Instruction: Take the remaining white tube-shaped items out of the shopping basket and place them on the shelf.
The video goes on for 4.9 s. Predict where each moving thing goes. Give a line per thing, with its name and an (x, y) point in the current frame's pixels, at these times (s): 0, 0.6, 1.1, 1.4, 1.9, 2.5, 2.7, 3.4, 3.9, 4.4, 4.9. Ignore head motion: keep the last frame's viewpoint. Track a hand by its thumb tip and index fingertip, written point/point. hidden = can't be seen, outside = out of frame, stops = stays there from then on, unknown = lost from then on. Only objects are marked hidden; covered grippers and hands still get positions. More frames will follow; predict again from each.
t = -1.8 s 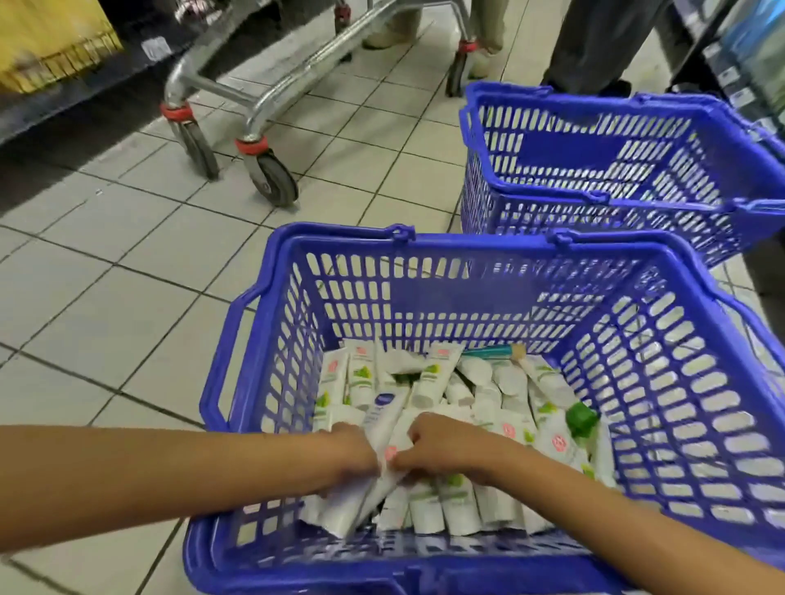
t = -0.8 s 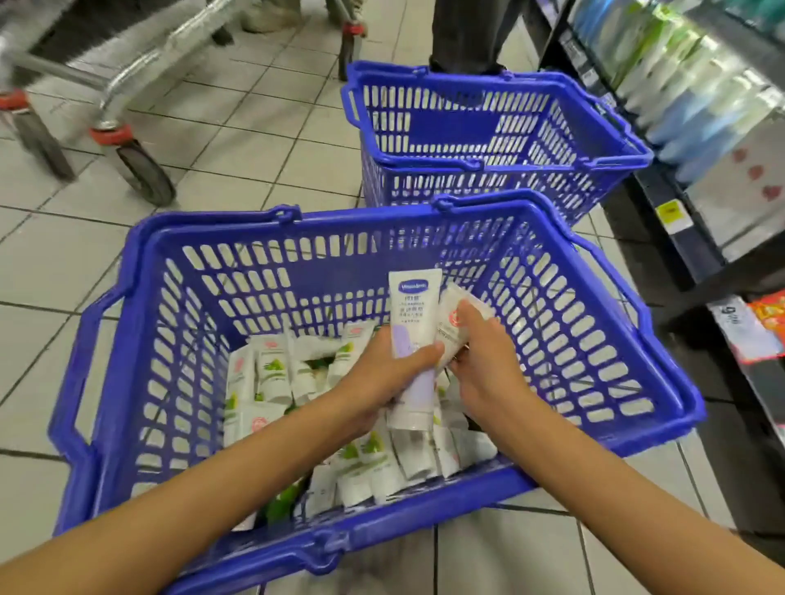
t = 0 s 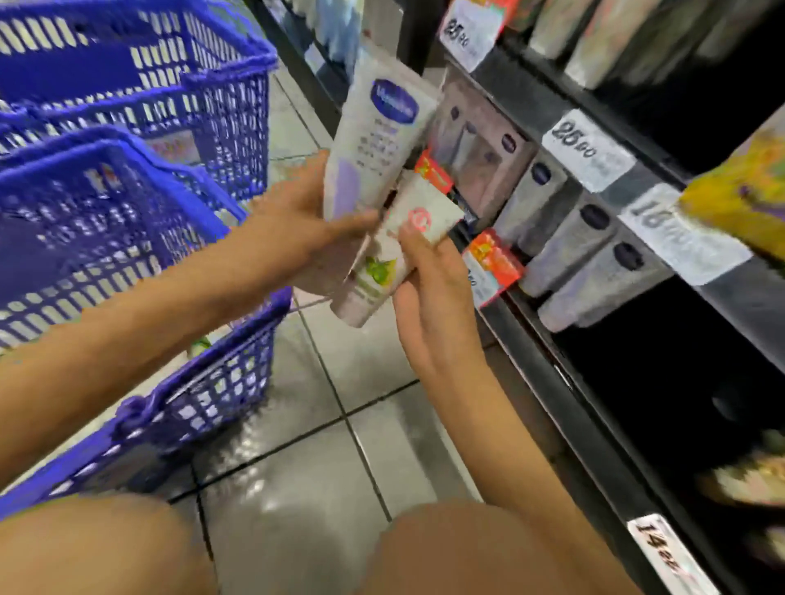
white and lavender Vaseline tube: (368, 162) (495, 257) (569, 361) (605, 373) (647, 327) (630, 340) stops
white hand cream tube with red logo and green leaves: (395, 252) (560, 304) (631, 403) (641, 409) (671, 369) (688, 402) (709, 445) outside hidden hidden outside
left hand: (378, 215)/(378, 166) (493, 285)/(522, 270) (553, 369)/(571, 357) (576, 376)/(586, 365) (547, 351)/(560, 342) (558, 368)/(567, 360) (653, 435)/(663, 436) outside unknown
right hand: (399, 227)/(393, 201) (553, 286)/(546, 265) (579, 387)/(591, 380) (589, 395)/(598, 371) (615, 348)/(647, 341) (645, 379)/(657, 373) (673, 422)/(669, 406) outside unknown

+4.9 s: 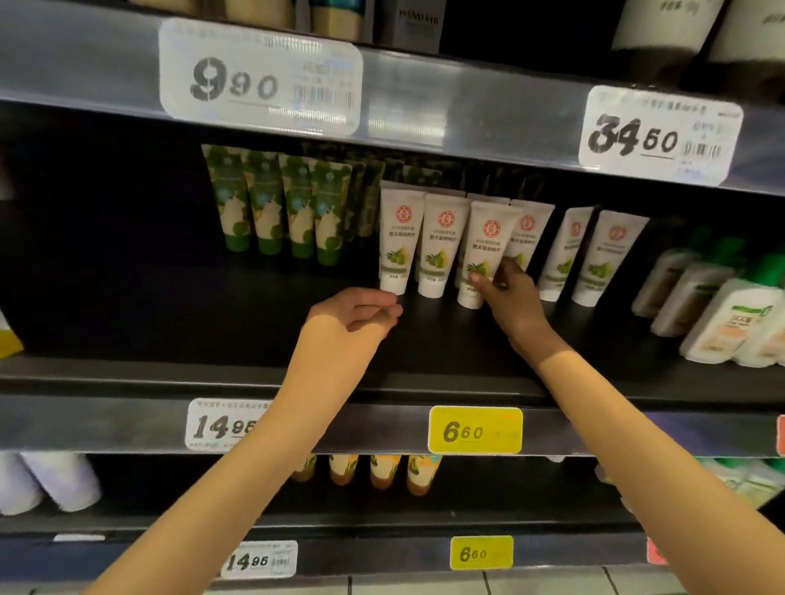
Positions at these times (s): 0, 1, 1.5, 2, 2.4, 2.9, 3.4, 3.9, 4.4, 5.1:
left hand: (392, 314)/(402, 299) (351, 334)/(368, 318) (368, 309)/(390, 295) (360, 309)/(372, 298) (331, 322)/(339, 311) unknown
right hand: (469, 274)/(479, 256) (468, 275)/(481, 259) (468, 276)/(476, 270) (462, 274)/(486, 266) (410, 261)/(424, 252) unknown

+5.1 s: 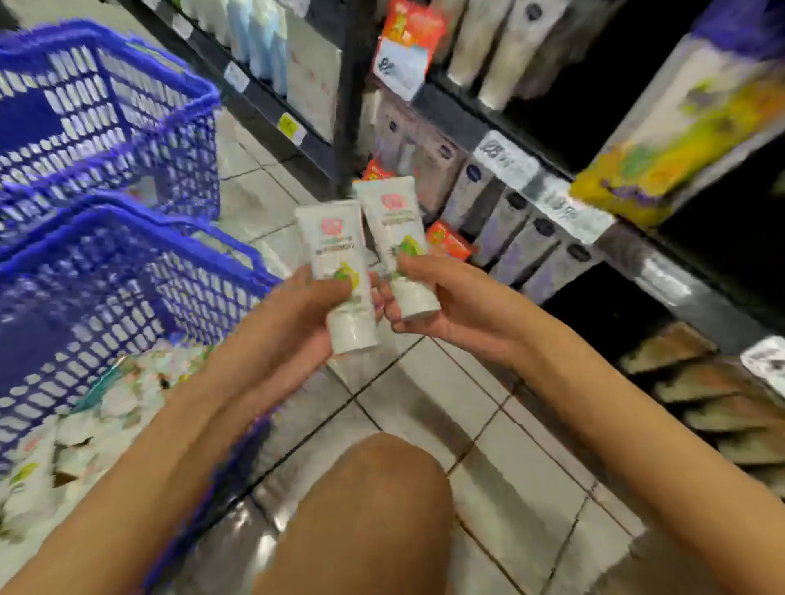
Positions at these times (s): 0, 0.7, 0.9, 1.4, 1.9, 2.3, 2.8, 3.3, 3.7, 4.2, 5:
white hand cream tube with red logo and green leaves: (400, 245) outside outside outside outside stops
white hand cream tube with red logo and green leaves: (340, 277) outside outside outside outside outside outside outside stops
left hand: (357, 286)/(383, 265) outside outside outside outside outside outside outside (499, 304)/(526, 288) (16, 490)/(34, 463) (46, 417)/(60, 420)
right hand: (391, 261)/(372, 261) outside outside outside outside outside outside outside (585, 332)/(574, 324) (211, 345)/(193, 346) (145, 378)/(139, 385)

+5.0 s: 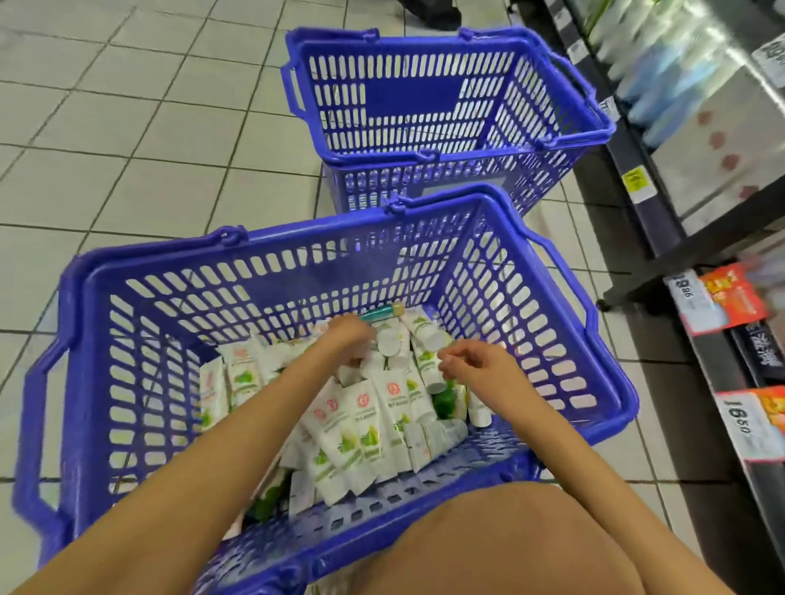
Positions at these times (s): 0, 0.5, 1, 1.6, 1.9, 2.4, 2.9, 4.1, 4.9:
white hand cream tube with red logo and green leaves: (426, 362) (392, 342) (461, 330) outside hidden hidden hidden hidden hidden
white hand cream tube with red logo and green leaves: (350, 358) (313, 307) (387, 342) hidden hidden hidden hidden hidden hidden
left hand: (359, 327)/(360, 333) (319, 322)/(328, 320) (396, 364)/(410, 351) outside unknown
right hand: (443, 357)/(435, 358) (379, 322)/(389, 342) (459, 353)/(448, 343) outside unknown

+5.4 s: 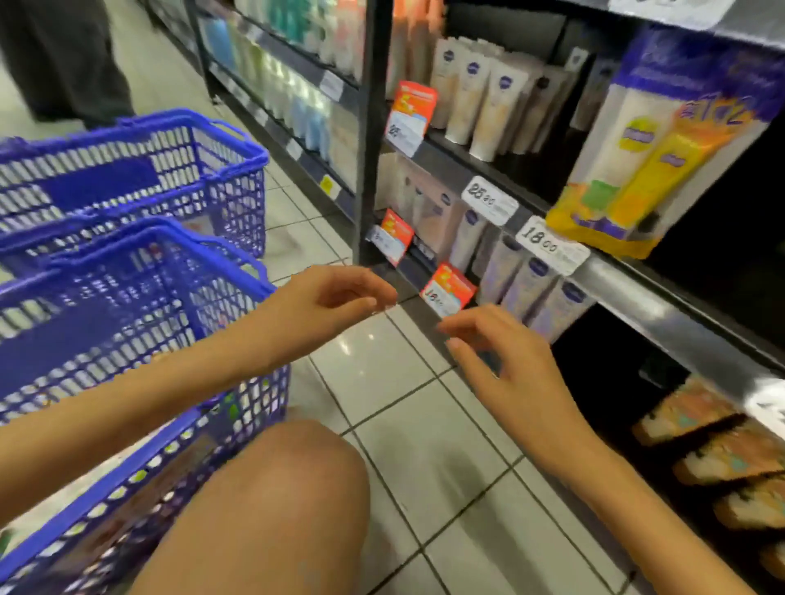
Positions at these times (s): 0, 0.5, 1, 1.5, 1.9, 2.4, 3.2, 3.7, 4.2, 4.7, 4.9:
white hand cream tube with red logo and green leaves: hidden (147, 434) (149, 434) (132, 413) (244, 257) outside outside outside outside stops
white hand cream tube with red logo and green leaves: hidden (113, 463) (102, 472) (97, 444) (173, 291) outside outside outside outside outside outside
left hand: (377, 304)/(402, 300) (15, 475)/(41, 455) (135, 455)/(135, 479) (146, 445)/(131, 448) (191, 310)/(211, 299) outside outside outside outside outside outside
right hand: (447, 339)/(433, 332) (184, 330)/(169, 330) (158, 425)/(169, 403) (134, 431)/(130, 406) (244, 253)/(239, 249) outside outside outside outside outside outside

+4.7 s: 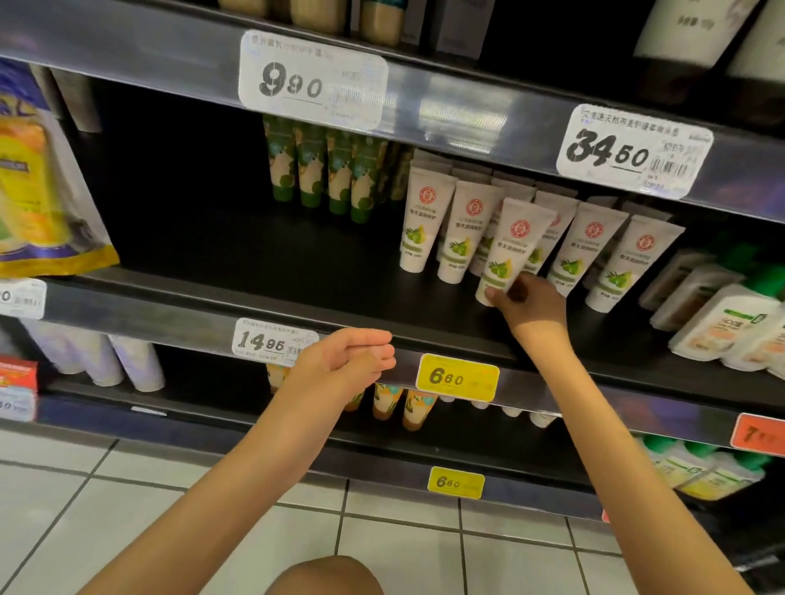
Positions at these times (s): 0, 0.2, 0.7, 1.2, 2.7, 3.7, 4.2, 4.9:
white hand cream tube with red logo and green leaves: (512, 252) (503, 241) (496, 242) stops
white hand cream tube with red logo and green leaves: hidden hidden hidden hidden outside (370, 301) (566, 258) (550, 255)
white hand cream tube with red logo and green leaves: hidden hidden hidden hidden hidden (309, 234) (434, 242) (477, 230)
left hand: (390, 352)/(396, 334) (377, 351)/(392, 338) (327, 380)/(341, 366) outside outside (302, 261)/(326, 245) (423, 269)/(436, 258) (473, 258)/(475, 241)
right hand: (489, 284)/(499, 276) (486, 273)/(492, 269) (455, 307)/(463, 291) outside outside (367, 298)/(352, 281) (532, 288)/(543, 259) (521, 284)/(544, 272)

